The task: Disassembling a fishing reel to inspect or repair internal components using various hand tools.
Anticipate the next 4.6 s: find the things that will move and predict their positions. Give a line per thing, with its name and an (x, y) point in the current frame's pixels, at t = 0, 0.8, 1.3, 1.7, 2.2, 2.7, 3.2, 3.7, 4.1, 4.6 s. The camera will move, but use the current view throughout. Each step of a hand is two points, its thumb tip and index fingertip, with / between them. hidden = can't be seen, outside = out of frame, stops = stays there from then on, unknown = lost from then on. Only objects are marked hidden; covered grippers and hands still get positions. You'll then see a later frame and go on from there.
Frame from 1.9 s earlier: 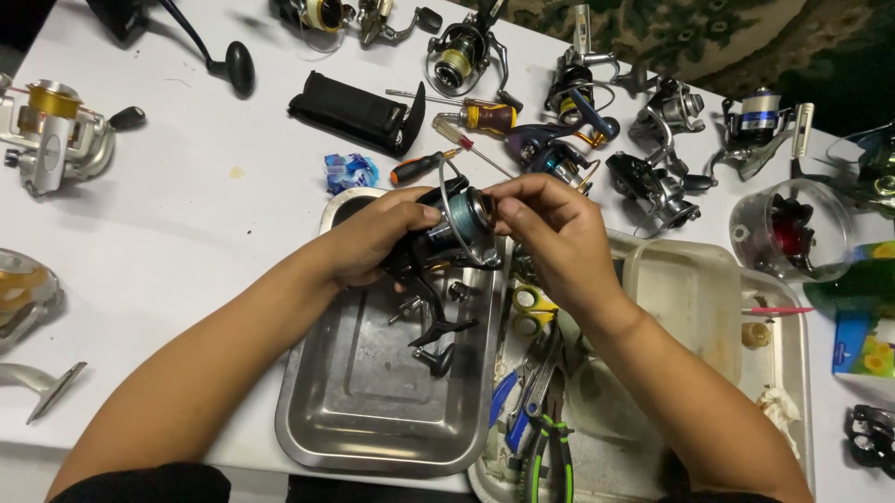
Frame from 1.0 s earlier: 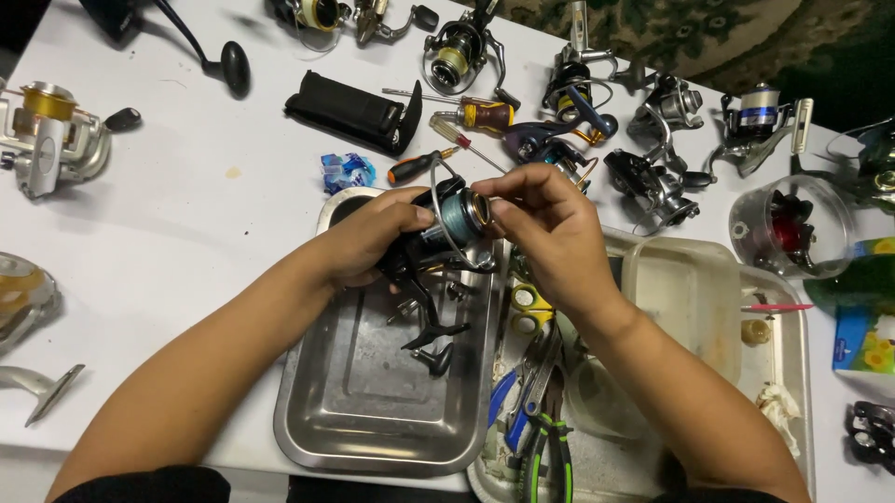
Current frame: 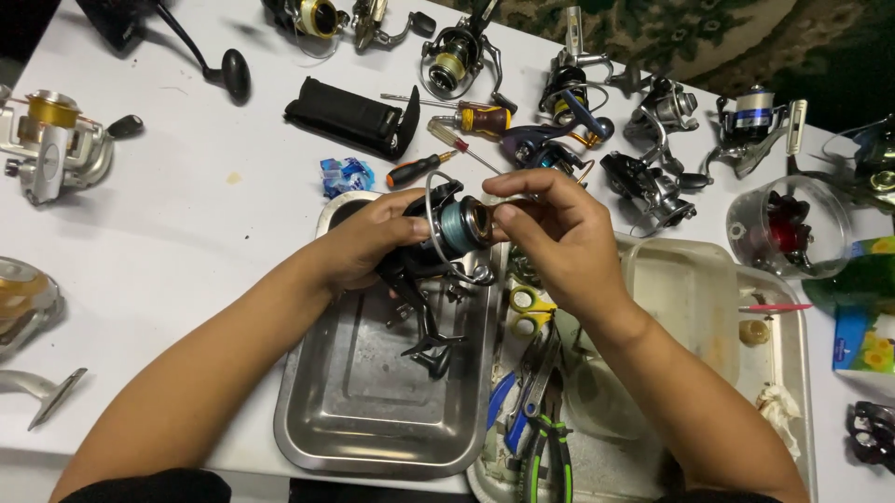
black spinning reel body: (411, 261) (413, 266) (413, 262) (411, 261) (414, 263) (418, 261) (419, 258) (428, 254) stops
spool with blue-green line: (461, 225) (466, 230) (464, 224) (463, 227) (467, 226) (470, 227) (469, 229) (478, 231) stops
black and gold drag knob: (484, 221) (485, 227) (483, 219) (484, 221) (488, 221) (492, 221) (492, 224) (500, 226) stops
left hand: (432, 226)/(458, 222) (437, 226)/(461, 227) (433, 215)/(459, 222) (434, 218)/(456, 224) (439, 221)/(461, 221) (447, 223)/(464, 221) (448, 229)/(466, 221) (456, 236)/(471, 221) stops
right hand: (504, 211)/(496, 190) (495, 213)/(486, 207) (493, 215)/(488, 211) (492, 220)/(487, 229) (499, 218)/(491, 207) (496, 217)/(492, 231) (504, 230)/(496, 216) (508, 229)/(501, 226) (503, 229)/(506, 204) (511, 231)/(513, 219)

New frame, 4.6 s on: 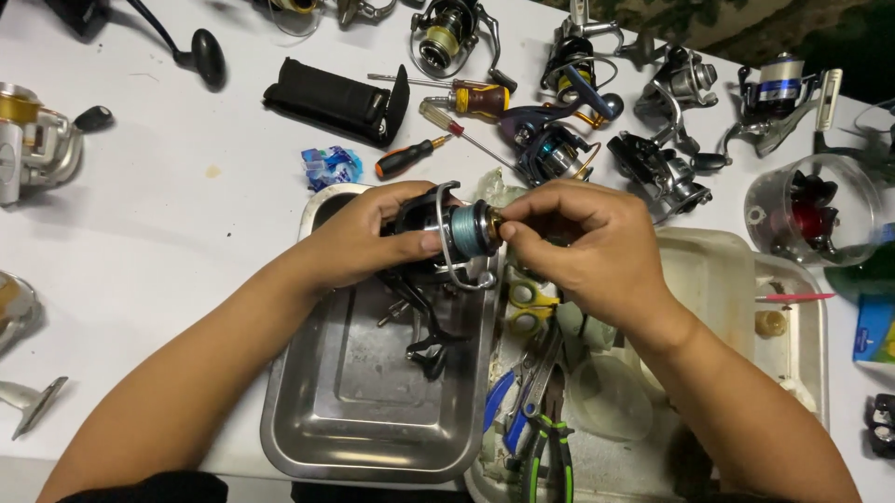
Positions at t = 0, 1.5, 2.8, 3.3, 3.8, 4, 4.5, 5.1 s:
black spinning reel body: (418, 256) (373, 249) (369, 239) (363, 245) (382, 253) (387, 254) (388, 260) (382, 278)
spool with blue-green line: (471, 229) (409, 213) (465, 219) hidden hidden hidden hidden hidden
small shaft washer: hidden hidden (390, 208) (389, 213) (417, 216) (421, 222) (435, 228) (436, 244)
left hand: (442, 238)/(457, 209) (352, 220)/(421, 206) (350, 189)/(411, 206) (354, 197)/(411, 214) (380, 191)/(415, 208) (392, 195)/(421, 214) (405, 199)/(430, 219) (385, 237)/(422, 214)
right hand: (503, 227)/(505, 215) (441, 251)/(445, 232) (458, 251)/(451, 188) (416, 284)/(427, 243) (432, 229)/(432, 216) (424, 234)/(430, 223) (434, 245)/(433, 221) (436, 255)/(432, 237)

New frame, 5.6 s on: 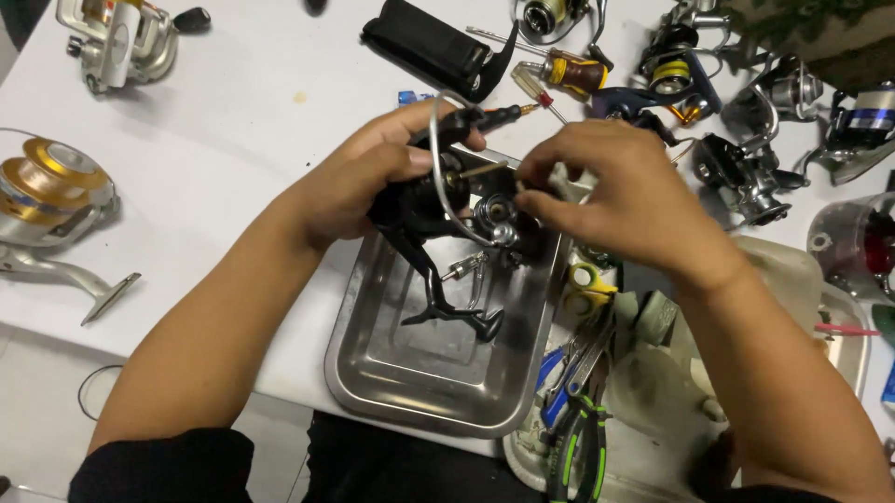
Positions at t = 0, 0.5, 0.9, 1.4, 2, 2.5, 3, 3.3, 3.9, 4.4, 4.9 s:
black spinning reel body: (424, 196) (384, 166) (402, 175) (474, 190) (563, 199) (616, 206) (627, 168) (622, 194) (637, 219) (633, 208) (634, 206)
left hand: (433, 162)/(479, 143) (374, 119)/(435, 109) (395, 140)/(449, 124) (486, 153)/(514, 130) (576, 199)/(588, 126) (645, 202)/(658, 147) (623, 164)/(637, 90) (615, 207)/(634, 133) (629, 233)/(660, 171) (639, 192)/(614, 191) (621, 212)/(630, 171)
right hand: (517, 201)/(521, 183) (454, 218)/(442, 176) (498, 211)/(480, 177) (659, 211)/(665, 198) (681, 220)/(688, 143) (701, 207)/(680, 140) (739, 275)/(722, 193) (671, 246)/(677, 233) (692, 261)/(697, 251) (712, 233)/(695, 187) (730, 217)/(717, 173)

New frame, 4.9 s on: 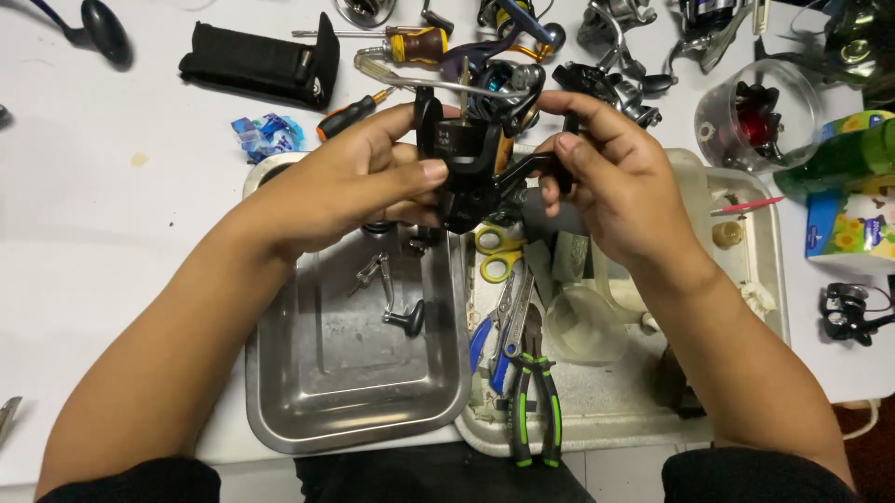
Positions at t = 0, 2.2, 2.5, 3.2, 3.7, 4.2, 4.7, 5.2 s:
black spinning reel body: (471, 161) hidden (373, 146) (393, 144) (414, 159) (430, 178) (432, 183) (436, 194)
silver adjustable wrench: (515, 313) (515, 313) (512, 327) (653, 212) (673, 220) (719, 270) (671, 261) (641, 262)
right hand: (560, 141)/(541, 102) (602, 260)/(575, 233) (547, 300)/(517, 291) (633, 207)/(653, 196) (723, 230)/(743, 227) (679, 323)/(702, 259) (677, 256)/(672, 294) (633, 255)/(629, 291)

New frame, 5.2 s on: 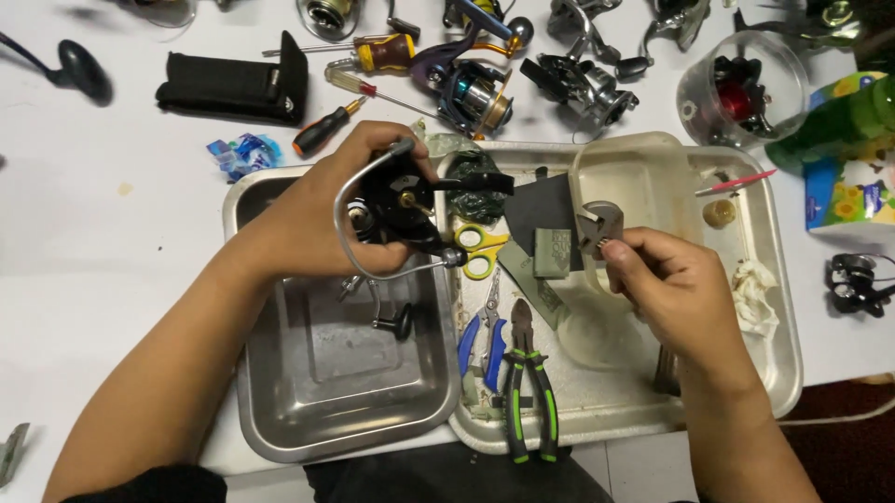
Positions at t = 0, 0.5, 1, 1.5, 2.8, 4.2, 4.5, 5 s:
black spinning reel body: (400, 201) (403, 212) (406, 211) (405, 201) (379, 168) (371, 161) stops
silver adjustable wrench: (622, 251) (568, 225) (500, 211) (528, 200) (467, 197) (461, 192) stops
left hand: (400, 249)/(420, 154) (405, 254)/(422, 165) (425, 252)/(427, 162) (428, 229)/(423, 167) (387, 167)/(352, 164) (395, 162)/(347, 158) (394, 161)/(346, 152) (390, 159)/(365, 132)
right hand: (611, 245)/(611, 281) (561, 219)/(556, 236) (487, 213)/(487, 230) (517, 201)/(514, 198) (455, 200)/(477, 151) (441, 198)/(459, 142) (428, 201)/(468, 177) (441, 192)/(465, 158)

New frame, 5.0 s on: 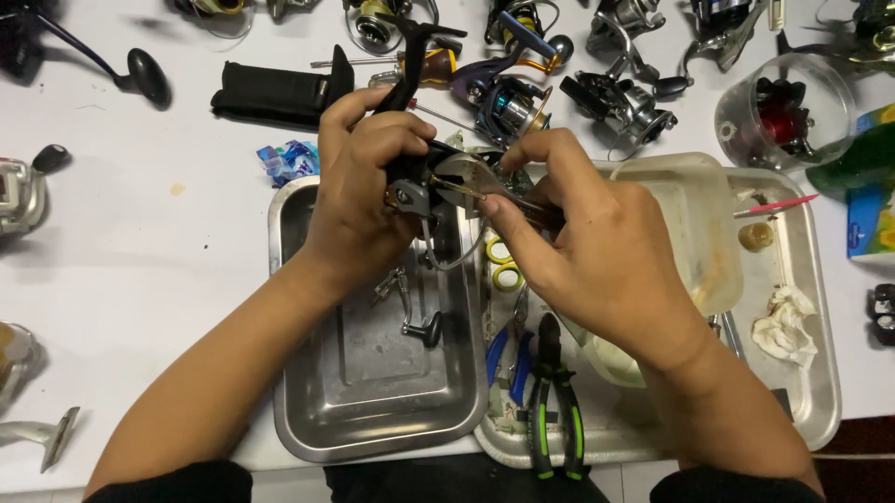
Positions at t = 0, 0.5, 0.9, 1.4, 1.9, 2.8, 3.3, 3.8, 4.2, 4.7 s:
black spinning reel body: (420, 173) (398, 154) (382, 126) (453, 208) (455, 207) (457, 210) (455, 206) stops
silver adjustable wrench: (510, 200) (604, 174) (576, 205) (632, 159) (560, 214) (550, 215) (544, 217) stops
left hand: (437, 171)/(417, 145) (447, 190)/(383, 116) (419, 160)/(385, 79) (474, 246)/(482, 175) (440, 204)/(477, 168) (466, 227)/(480, 172) (470, 226)/(480, 165) (439, 215)/(471, 164) (448, 222)/(473, 167) (439, 216)/(476, 167)
right hand: (487, 205)/(512, 173) (584, 191)/(597, 145) (564, 213)/(559, 191) (602, 171)/(601, 121) (539, 228)/(538, 159) (524, 228)/(525, 160) (522, 225)/(532, 153) (530, 220)/(538, 165) (511, 235)/(549, 177) (522, 227)/(539, 189)

